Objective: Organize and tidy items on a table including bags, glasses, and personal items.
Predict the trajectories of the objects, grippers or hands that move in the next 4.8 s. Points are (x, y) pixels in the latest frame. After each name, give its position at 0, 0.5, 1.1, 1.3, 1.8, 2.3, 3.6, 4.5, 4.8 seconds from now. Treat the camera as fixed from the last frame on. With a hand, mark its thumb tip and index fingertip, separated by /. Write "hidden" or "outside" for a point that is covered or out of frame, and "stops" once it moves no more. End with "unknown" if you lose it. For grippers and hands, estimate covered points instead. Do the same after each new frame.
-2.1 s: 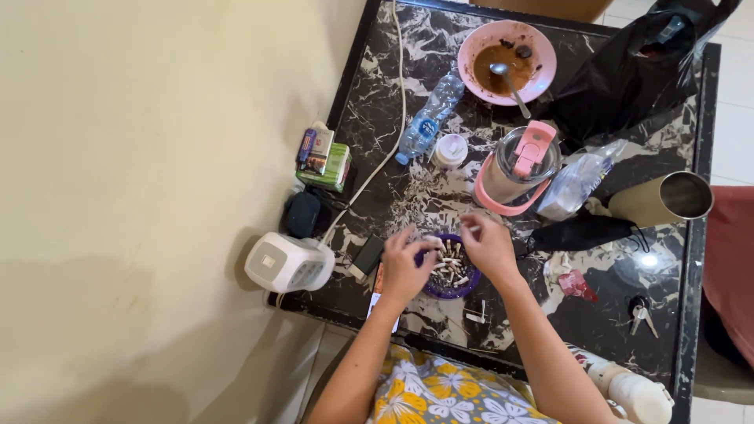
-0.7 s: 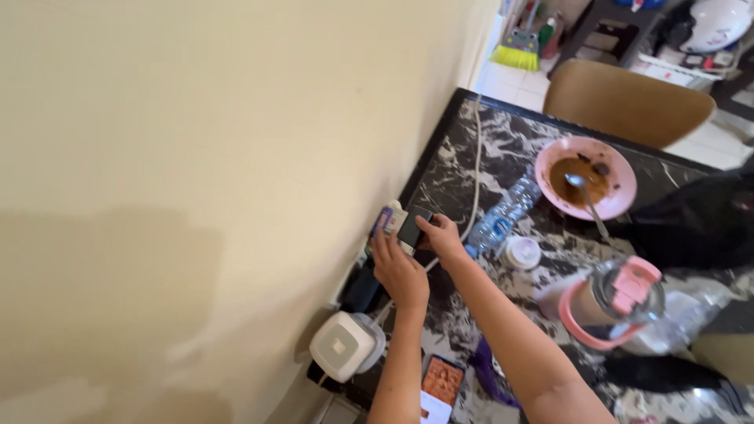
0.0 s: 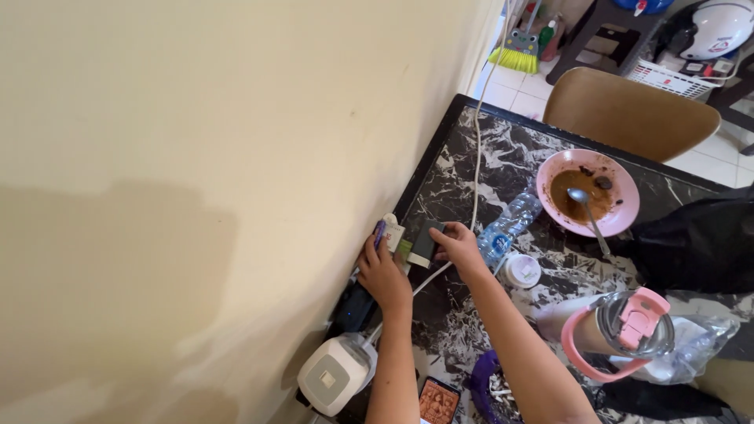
small flat dark box with pale end: (425, 243) (406, 246) hidden hidden hidden hidden hidden hidden hidden
small white jar: (522, 271) (522, 271) (522, 271) (522, 271) (522, 271) (524, 267) (414, 214) (419, 227) (419, 227)
clear plastic water bottle: (509, 227) (509, 227) (509, 227) (509, 227) (509, 227) (509, 227) (509, 227) (506, 248) (526, 241)
blue bottle cap: (469, 266) (469, 266) (469, 266) (469, 266) (469, 266) (469, 266) (469, 266) (503, 301) (497, 276)
left hand: (400, 255)/(385, 238) (392, 250)/(381, 239) (401, 261)/(384, 239) (400, 262)/(386, 241) (467, 275)/(457, 249) (532, 300)/(539, 257) (452, 221)/(448, 188) (521, 283)/(486, 232) (528, 276)/(498, 239)
right hand: (432, 228)/(437, 225) (407, 239)/(417, 233) (410, 252)/(403, 254) (412, 252)/(407, 253) (481, 276)/(483, 264) (625, 364)/(637, 336) (603, 364)/(601, 342) outside outside

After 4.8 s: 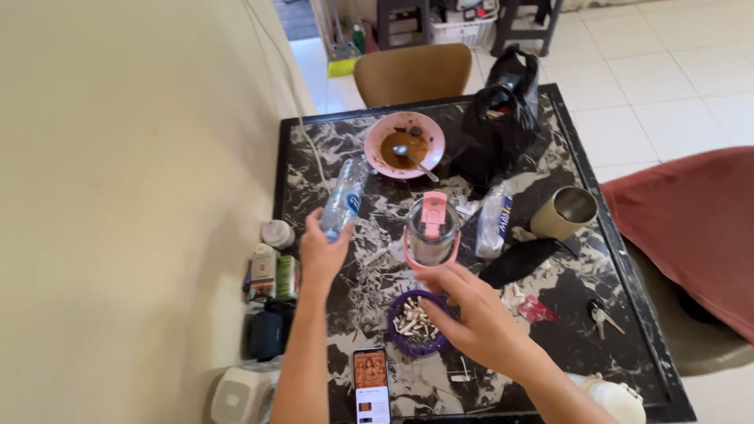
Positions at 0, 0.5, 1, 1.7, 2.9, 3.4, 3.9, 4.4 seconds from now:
clear plastic water bottle: (344, 200) (405, 259) (482, 213) (425, 265) (427, 218) (431, 233) (447, 253) (464, 264)
blue bottle cap: (330, 237) (351, 260) (376, 234) hidden hidden hidden hidden hidden
left hand: (351, 224)/(321, 210) (369, 241)/(342, 245) (384, 218)/(379, 239) (364, 226)/(387, 173) (436, 190)/(416, 200) (394, 208)/(367, 187) (455, 220)/(433, 181) (473, 232)/(487, 177)
right hand: (422, 304)/(419, 275) (420, 287)/(391, 223) (487, 220)/(474, 188) (496, 317)/(418, 283) (431, 236)/(446, 221) (443, 249)/(454, 225) (451, 266)/(463, 246) (464, 282)/(478, 264)

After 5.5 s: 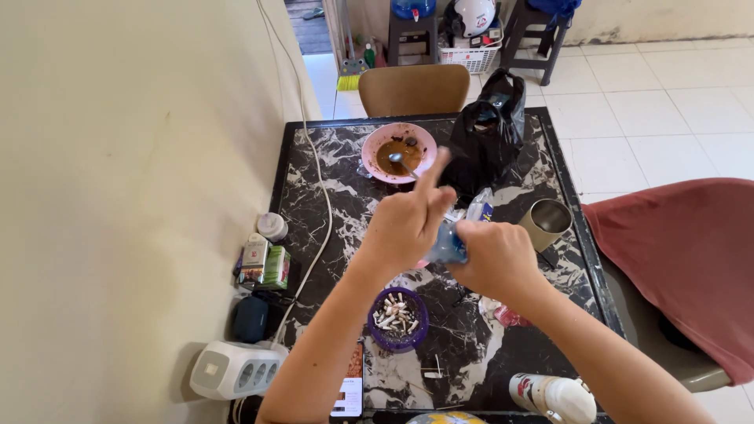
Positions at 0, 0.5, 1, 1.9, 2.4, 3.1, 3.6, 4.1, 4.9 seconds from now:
clear plastic water bottle: (448, 243) (446, 235) (461, 293) (453, 305) (456, 285) (463, 290) stops
blue bottle cap: hidden (416, 211) (432, 251) (462, 274) (459, 261) (457, 268) stops
pink and white tumbler: (411, 259) (411, 259) (411, 259) (416, 228) (404, 220) (264, 171) (269, 176) (267, 182) (267, 182)
cream printed flask: (553, 397) (553, 397) (553, 397) (553, 397) (553, 397) (553, 397) (553, 397) (553, 397) (587, 326)
left hand: (447, 191)/(439, 150) (429, 222)/(419, 195) (417, 248)/(440, 191) (440, 240)/(397, 183) (428, 227)/(385, 173) (280, 158)/(232, 135) (279, 159)/(246, 146) (447, 236)/(445, 200) (574, 354)/(597, 308)
right hand: (452, 253)/(470, 244) (447, 253)/(460, 237) (462, 326)/(456, 308) (440, 307)/(460, 314) (444, 292)/(474, 276) (466, 314)/(474, 295) (466, 313)/(471, 296) (544, 326)/(560, 290) (578, 338)/(602, 305)

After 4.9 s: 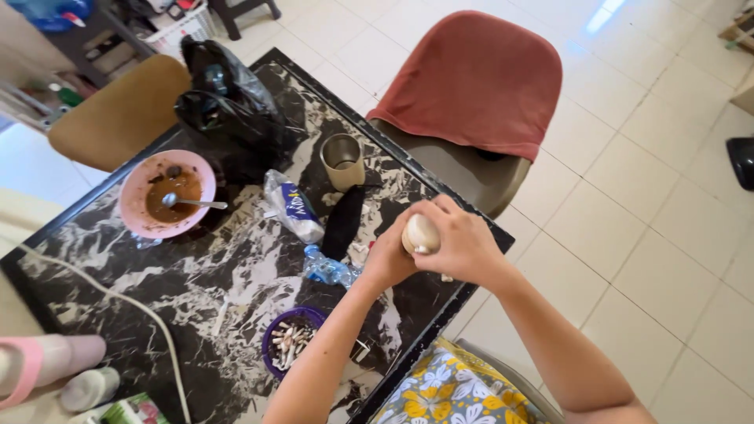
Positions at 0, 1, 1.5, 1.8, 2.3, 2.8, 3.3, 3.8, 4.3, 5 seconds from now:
pink and white tumbler: (35, 363) (35, 363) (35, 363) (35, 363) (35, 363) outside (19, 377) (16, 375) (18, 373) (28, 381)
cream printed flask: (421, 237) (19, 285) outside outside outside outside stops
left hand: (432, 259)/(420, 211) (201, 417)/(157, 418) unknown
right hand: (419, 256)/(415, 215) (2, 296)/outside outside outside outside outside outside outside outside (194, 132)/(164, 64)

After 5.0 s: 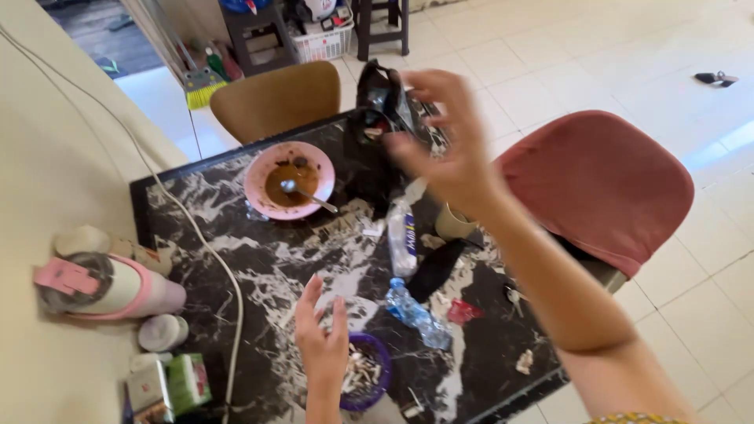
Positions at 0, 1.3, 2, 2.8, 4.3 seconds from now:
black face mask: (436, 270) (483, 266) (439, 287) stops
bunch of keys: (515, 299) (509, 291) (360, 368) (212, 405) (127, 408)
purple ashtray: (360, 371) (360, 371) (360, 371) (359, 367) (425, 343)
left hand: (338, 301)/(313, 279) (467, 281)/(449, 261) (347, 347)/(349, 335) (217, 397)/(195, 397) (394, 132)/(383, 143)
right hand: (392, 144)/(404, 84) (506, 298)/(502, 282) (436, 281)/(423, 261) (384, 356)/(394, 366) (455, 346)/(456, 353)

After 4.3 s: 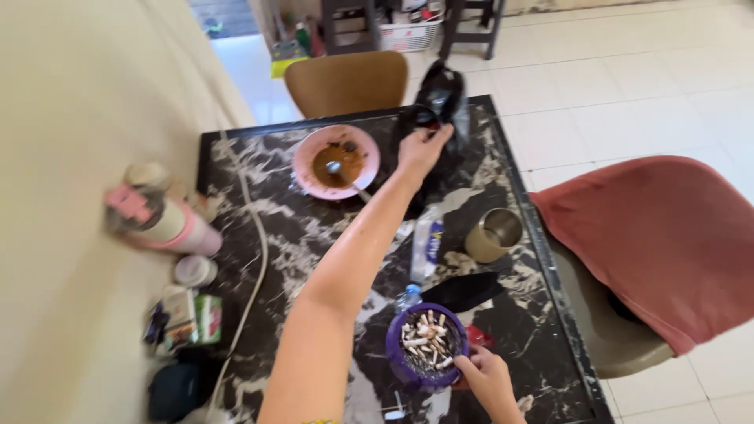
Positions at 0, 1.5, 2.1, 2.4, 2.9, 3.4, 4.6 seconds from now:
purple ashtray: (428, 345) (490, 292) (463, 318) (379, 278) (265, 281) (226, 297) (381, 356)
black plastic bag: (431, 135) (427, 101) (342, 237) (300, 278) (279, 299) (262, 293) (252, 307)
blue and white tissue pack: (426, 244) (426, 244) (426, 244) (426, 244) (426, 244) (426, 244) (383, 250)
left hand: (449, 130)/(437, 139) (435, 6)/outside (275, 209)/(290, 141) (285, 277)/(283, 232) (252, 323)/(217, 272) (223, 351)/(168, 320) (366, 283)/(351, 265)
right hand: (458, 358)/(457, 365) (519, 298)/(516, 303) (521, 303)/(518, 318) (434, 268)/(430, 277) (295, 288)/(313, 287) (278, 311)/(287, 301) (409, 360)/(409, 367)

